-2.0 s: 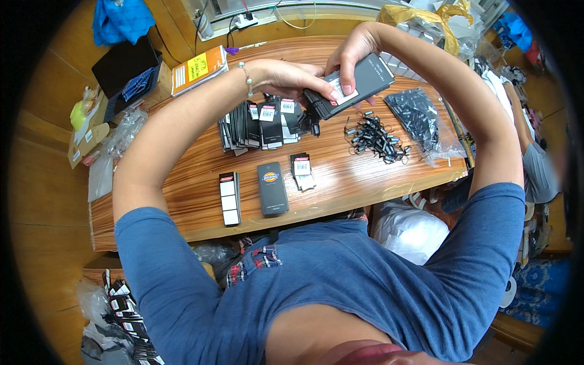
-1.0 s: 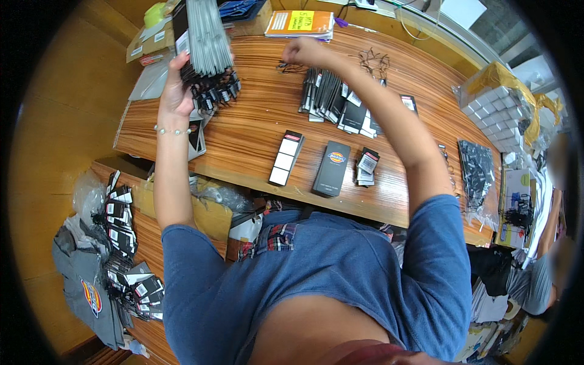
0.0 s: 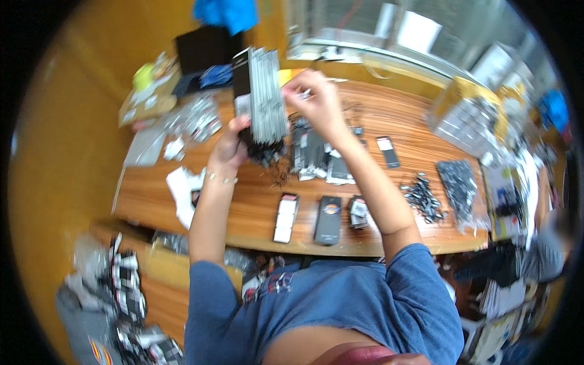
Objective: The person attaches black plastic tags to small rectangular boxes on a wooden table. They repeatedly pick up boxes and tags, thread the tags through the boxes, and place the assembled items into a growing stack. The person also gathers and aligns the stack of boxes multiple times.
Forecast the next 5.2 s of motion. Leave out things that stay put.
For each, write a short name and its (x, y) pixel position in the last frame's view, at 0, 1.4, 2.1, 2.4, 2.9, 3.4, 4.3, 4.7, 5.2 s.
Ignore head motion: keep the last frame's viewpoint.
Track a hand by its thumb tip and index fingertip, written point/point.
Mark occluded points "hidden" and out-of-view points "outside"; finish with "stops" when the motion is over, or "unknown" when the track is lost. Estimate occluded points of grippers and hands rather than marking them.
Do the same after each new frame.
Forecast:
stack of dark hang tags with black cords: (260, 99) (339, 136) (351, 127) (372, 113) (391, 119) (395, 117) (369, 96) stops
thin yellow rubber band: (297, 94) (393, 128) (416, 116) (425, 111) (403, 102) (395, 112) (374, 86) (375, 94) (370, 97)
left hand: (243, 117)/(274, 103) (315, 152)/(352, 142) (328, 142)/(362, 133) (368, 133)/(372, 119) (381, 143)/(378, 109) (386, 142)/(383, 107) (371, 116)/(374, 102) (375, 117)/(370, 101) (376, 121)/(364, 94)
right hand: (285, 93)/(287, 90) (408, 120)/(406, 128) (418, 124)/(398, 103) (420, 117)/(416, 89) (397, 125)/(394, 93) (407, 126)/(403, 76) (394, 96)/(398, 93) (388, 111)/(394, 111) (379, 126)/(382, 120)

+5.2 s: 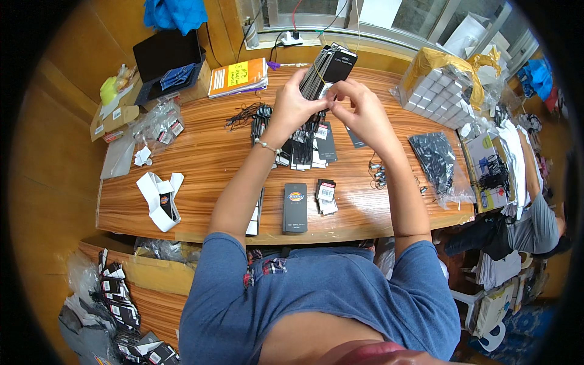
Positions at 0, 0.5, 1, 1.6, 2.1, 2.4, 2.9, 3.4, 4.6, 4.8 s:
stack of dark hang tags with black cords: (326, 75) (311, 66) (307, 73) (332, 72) (334, 68) (313, 78) (303, 75) (302, 82) (298, 72) (302, 70)
thin yellow rubber band: (320, 76) (305, 78) (315, 90) (321, 81) (332, 69) (316, 84) (305, 81) (301, 88) (299, 80) (305, 80)
left hand: (331, 100)/(317, 74) (319, 85)/(307, 62) (309, 96)/(312, 73) (339, 89)/(322, 69) (312, 52)/(314, 49) (302, 51)/(317, 48) (305, 59)/(300, 49) (311, 69)/(316, 58) (301, 57)/(304, 44) (312, 66)/(313, 52)
right hand: (333, 105)/(336, 98) (326, 108)/(322, 88) (341, 91)/(339, 79) (347, 84)/(332, 75) (358, 69)/(323, 73) (344, 73)/(306, 83) (309, 105)/(324, 76) (330, 98)/(321, 82) (300, 106)/(316, 71) (298, 106)/(319, 68)

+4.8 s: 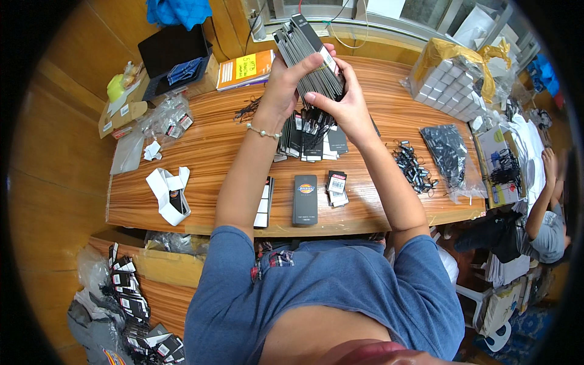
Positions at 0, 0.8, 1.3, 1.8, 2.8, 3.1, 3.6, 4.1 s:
stack of dark hang tags with black cords: (309, 60) (227, 50) (207, 54) (281, 60) (321, 75) (330, 77) (329, 87) (351, 75)
thin yellow rubber band: (313, 70) (227, 63) (208, 64) (278, 74) (312, 70) (330, 70) (338, 82) hidden
left hand: (319, 55)/(321, 41) (248, 46)/(252, 10) (215, 47)/(218, 34) (285, 58)/(297, 38) (320, 92)/(283, 58) (331, 102)/(298, 48) (314, 103)/(333, 54) (328, 98)/(316, 94)
right hand: (307, 97)/(327, 58) (317, 92)/(307, 82) (312, 102)/(303, 92) (304, 71)/(279, 73) (332, 53)/(336, 42) (349, 59)/(355, 46) (336, 119)/(329, 78) (357, 71)/(334, 74)

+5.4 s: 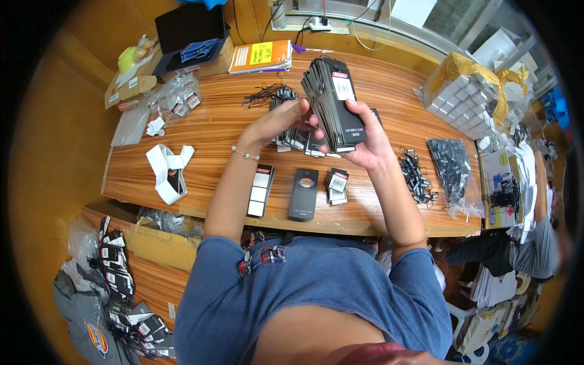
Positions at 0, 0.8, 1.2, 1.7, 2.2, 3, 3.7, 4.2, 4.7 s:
stack of dark hang tags with black cords: (335, 104) (318, 107) (320, 114) (319, 112) (323, 115) (338, 88) (330, 90) (317, 56) (321, 49)
thin yellow rubber band: (324, 93) (312, 98) (315, 104) (317, 109) (323, 116) hidden hidden (317, 45) (337, 43)
left hand: (301, 96)/(321, 111) (295, 73)/(309, 75) (307, 78)/(318, 78) (308, 80)/(317, 80) (321, 89)/(331, 87) (284, 139)/(285, 103) (323, 117)/(327, 76) (322, 84)/(307, 39) (320, 74)/(303, 36)
right hand: (350, 100)/(317, 105) (340, 97)/(337, 90) (335, 104)/(334, 94) (333, 108)/(344, 78) (321, 133)/(317, 109) (348, 125)/(346, 82) (361, 78)/(328, 62) (345, 48)/(312, 34) (350, 39)/(356, 34)

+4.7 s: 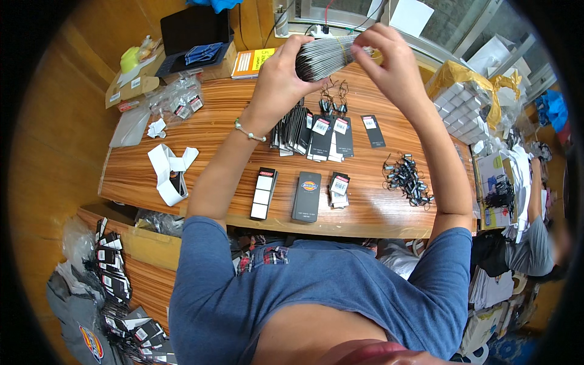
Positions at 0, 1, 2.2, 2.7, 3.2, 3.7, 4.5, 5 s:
stack of dark hang tags with black cords: (328, 57) (327, 55) (328, 53) (333, 49) (334, 55) (351, 69) (374, 69) (343, 77)
thin yellow rubber band: (344, 51) (332, 55) (325, 52) (336, 64) (332, 67) (338, 82) (358, 77) (333, 89)
left hand: (326, 80)/(313, 43) (327, 75)/(309, 41) (336, 74)/(306, 53) (311, 58)/(329, 64) (311, 59)/(333, 67) (318, 66)/(348, 77) (289, 62)/(310, 58) (283, 71)/(322, 63)
right hand: (356, 48)/(362, 43) (344, 67)/(343, 64) (339, 74)/(342, 71) (350, 70)/(352, 67) (341, 77)/(344, 74) (349, 84)/(345, 60) (362, 66)/(362, 52) (329, 76)/(348, 54)

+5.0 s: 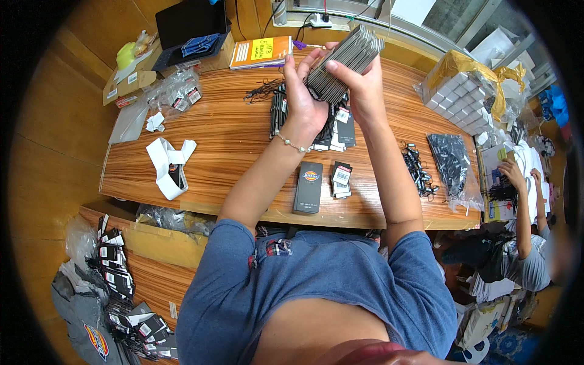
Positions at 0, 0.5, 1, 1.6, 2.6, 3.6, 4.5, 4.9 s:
stack of dark hang tags with black cords: (345, 64) (344, 72) (359, 64) (317, 41) (302, 25) (225, 51) (120, 151) (159, 135)
thin yellow rubber band: (334, 77) (333, 82) (355, 68) (317, 48) hidden hidden hidden hidden
left hand: (282, 59)/(323, 51) (279, 63)/(319, 49) (307, 60)/(315, 47) (320, 66)/(309, 32) (288, 53)/(271, 15) (205, 62)/(218, 62) (105, 154)/(113, 154) (147, 137)/(153, 139)
right hand: (330, 63)/(349, 41) (333, 66)/(342, 51) (355, 49)/(351, 43) (304, 28)/(306, 6) (296, 29)/(302, 27) (255, 40)/(254, 41) (386, 117)/(369, 105) (403, 146)/(389, 130)

